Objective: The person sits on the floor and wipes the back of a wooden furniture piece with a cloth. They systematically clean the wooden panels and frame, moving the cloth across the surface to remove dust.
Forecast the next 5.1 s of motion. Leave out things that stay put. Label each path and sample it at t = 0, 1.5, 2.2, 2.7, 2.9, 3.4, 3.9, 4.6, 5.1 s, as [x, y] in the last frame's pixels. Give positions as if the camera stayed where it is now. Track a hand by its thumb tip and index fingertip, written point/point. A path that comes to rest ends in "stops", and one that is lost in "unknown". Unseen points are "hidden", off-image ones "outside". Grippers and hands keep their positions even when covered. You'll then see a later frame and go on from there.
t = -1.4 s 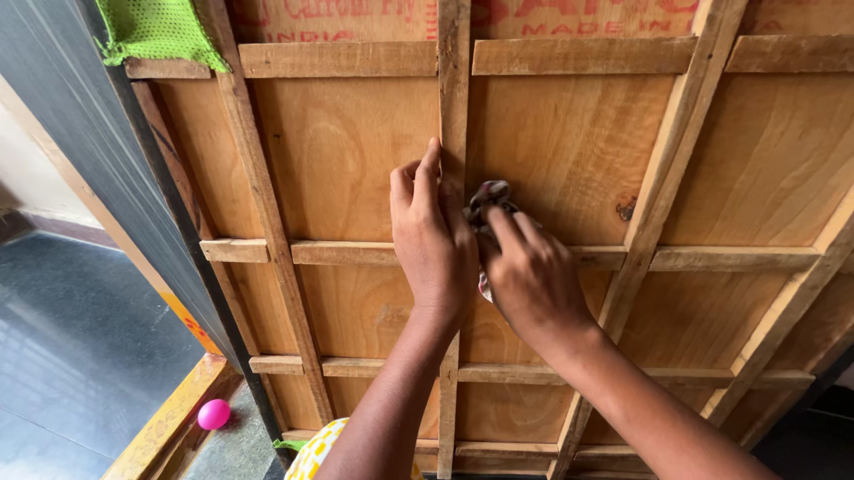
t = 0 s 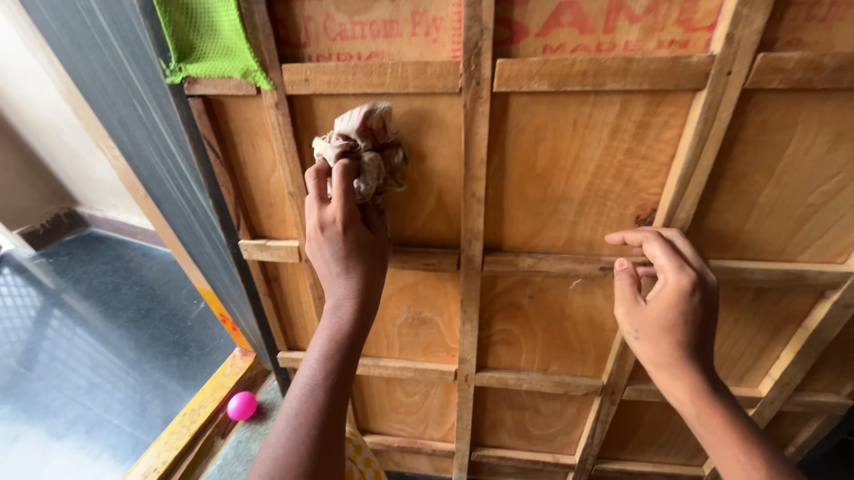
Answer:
pink and white patterned cloth: [363, 151] [425, 128] [250, 138] [285, 214] [262, 152] [261, 252] [277, 276] [305, 327] [304, 312]
left hand: [370, 199]/[350, 160] [399, 164]/[414, 119] [214, 144]/[194, 115] [250, 208]/[235, 183] [220, 146]/[210, 122] [272, 270]/[244, 265] [282, 291]/[261, 282] [291, 330]/[284, 313] [305, 317]/[286, 300]
right hand: [621, 258]/[615, 241] [637, 288]/[635, 256] [652, 293]/[668, 250] [651, 281]/[674, 240] [655, 283]/[679, 240] [644, 299]/[666, 243] [649, 309]/[663, 310] [652, 323]/[670, 295] [634, 314]/[665, 258]

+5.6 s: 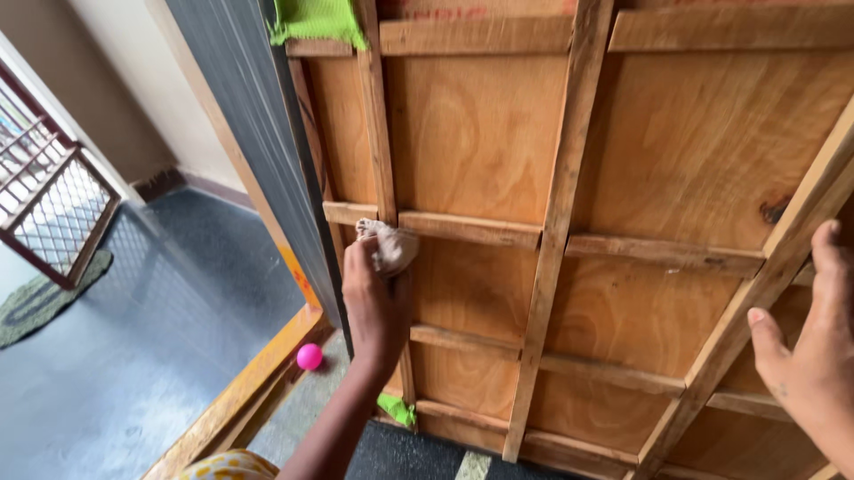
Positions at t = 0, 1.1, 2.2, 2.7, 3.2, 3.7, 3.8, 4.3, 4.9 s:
pink and white patterned cloth: [387, 247] [462, 317] [494, 271] [514, 279] [510, 288] [457, 337] [448, 328] [564, 366] [597, 320]
left hand: [399, 265]/[381, 244] [506, 327]/[513, 322] [531, 288]/[522, 282] [546, 314]/[541, 303] [544, 337]/[566, 315] [411, 310]/[413, 305] [393, 284]/[394, 287] [529, 343]/[540, 323] [492, 378]/[521, 303]
right hand: [750, 305]/[830, 225] [770, 310]/outside [764, 326]/[839, 234] [764, 328]/[840, 234] [756, 328]/[836, 236] [763, 341]/[806, 245] [764, 344]/[801, 250] [558, 386]/[571, 315] [581, 352]/[586, 323]

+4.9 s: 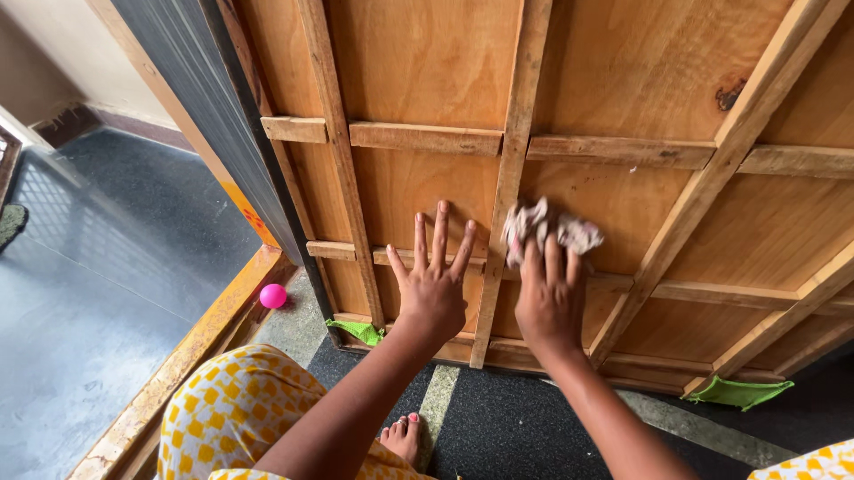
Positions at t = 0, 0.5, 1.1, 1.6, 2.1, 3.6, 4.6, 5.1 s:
pink and white patterned cloth: [544, 231] [623, 198] [604, 210] [524, 239] [651, 275] outside outside [833, 326]
left hand: [450, 295]/[473, 221] [448, 318]/[477, 251] [455, 316]/[474, 254] [447, 316]/[477, 253] [466, 343]/[485, 277] [610, 298]/[638, 235] stops
right hand: [531, 262]/[535, 234] [639, 223]/[636, 207] [620, 229]/[628, 210] [521, 259]/[525, 242] [662, 285]/[686, 282] outside outside [825, 334]/[847, 323]

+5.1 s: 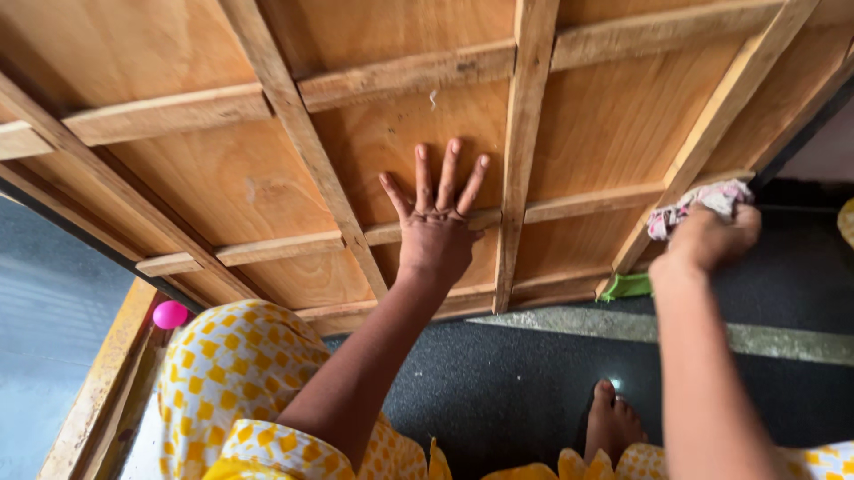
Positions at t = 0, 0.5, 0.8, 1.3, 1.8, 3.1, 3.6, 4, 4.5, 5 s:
pink and white patterned cloth: [703, 205] [713, 221] [673, 257] [609, 240] [614, 260] [593, 280] [542, 279] [420, 263] [173, 292] outside
left hand: [483, 232]/[487, 160] [481, 236]/[487, 165] [482, 233]/[489, 162] [480, 233]/[488, 164] [483, 234]/[488, 164] [468, 238]/[498, 175] [397, 303]/[441, 256] [307, 329]/[309, 278] [155, 300]/[163, 266] outside
right hand: [697, 215]/[715, 199] [675, 216]/[695, 207] [623, 260]/[657, 250] [597, 235]/[608, 224] [583, 252]/[596, 243] [557, 282]/[587, 265] [501, 275]/[517, 271] [379, 274]/[394, 267] [138, 251]/[130, 211] [134, 67]/outside

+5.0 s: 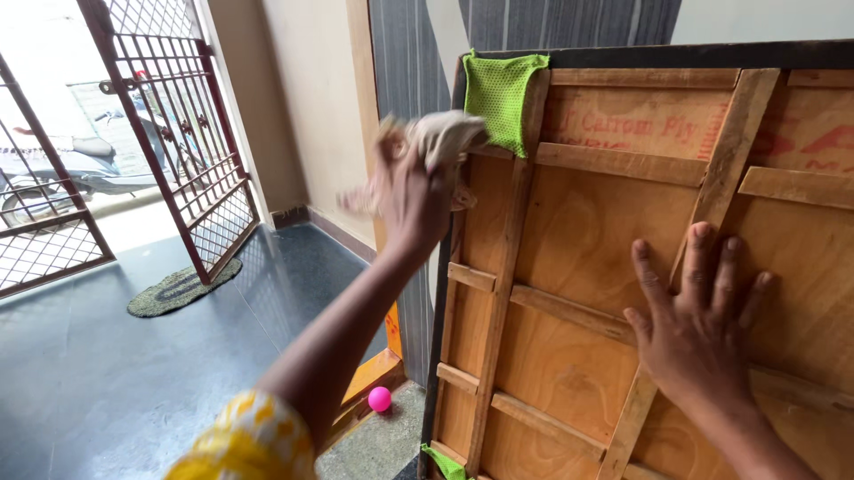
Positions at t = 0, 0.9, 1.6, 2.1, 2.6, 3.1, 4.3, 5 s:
pink and white patterned cloth: [430, 149] [436, 184] [445, 161] [440, 151] [442, 112] [488, 63] [484, 37] [439, 205]
wooden carrom board: [754, 360] [754, 360] [754, 360] [754, 360] [731, 263] [721, 264] [726, 294] [714, 312]
left hand: [438, 163]/[433, 141] [419, 140]/[415, 136] [434, 136]/[444, 161] [429, 133]/[443, 156] [430, 85]/[451, 95] [560, 57]/[568, 38] [494, 26]/[492, 36] [412, 149]/[435, 164]
right hand: [628, 305]/[644, 238] [614, 301]/[621, 241] [621, 298]/[624, 241] [628, 285]/[639, 233] [629, 27]/[666, 52] [622, 24]/[665, 74] stops

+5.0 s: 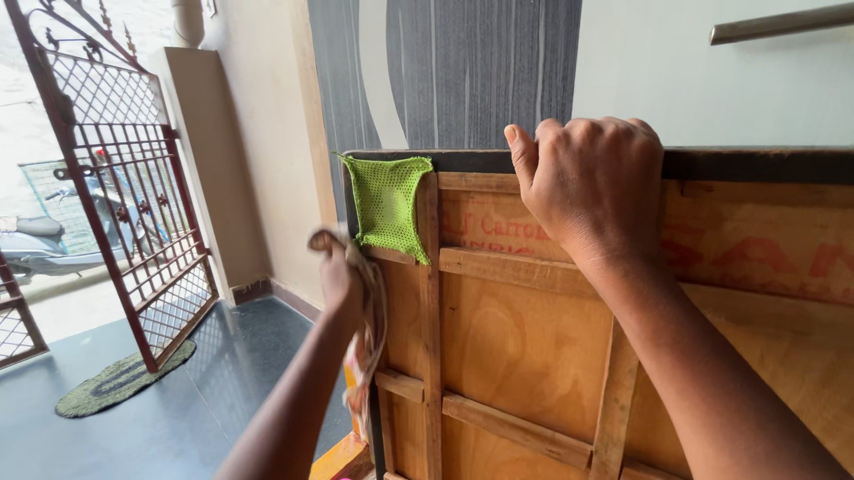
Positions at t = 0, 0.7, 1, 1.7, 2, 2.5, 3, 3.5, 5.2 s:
pink and white patterned cloth: [363, 293] [374, 355] [384, 398] [356, 427] [366, 356] [358, 429] [370, 376] [378, 456] [373, 435]
wooden carrom board: [654, 427] [645, 465] [620, 468] [684, 400] [701, 396] [709, 413] [724, 436] outside [603, 476]
left hand: [330, 236]/[358, 249] [350, 307]/[363, 308] [360, 345]/[384, 353] [358, 383]/[372, 388] [354, 344]/[372, 355] [357, 384]/[380, 393] [360, 365]/[381, 383] [373, 442]/[389, 454] [372, 432]/[377, 424]
right hand: [508, 128]/[563, 177] [470, 136]/[515, 191] [414, 139]/[473, 178] [409, 137]/[463, 179] [407, 138]/[458, 179] [409, 140]/[460, 179] [422, 140]/[460, 169] [427, 172]/[448, 151] unknown

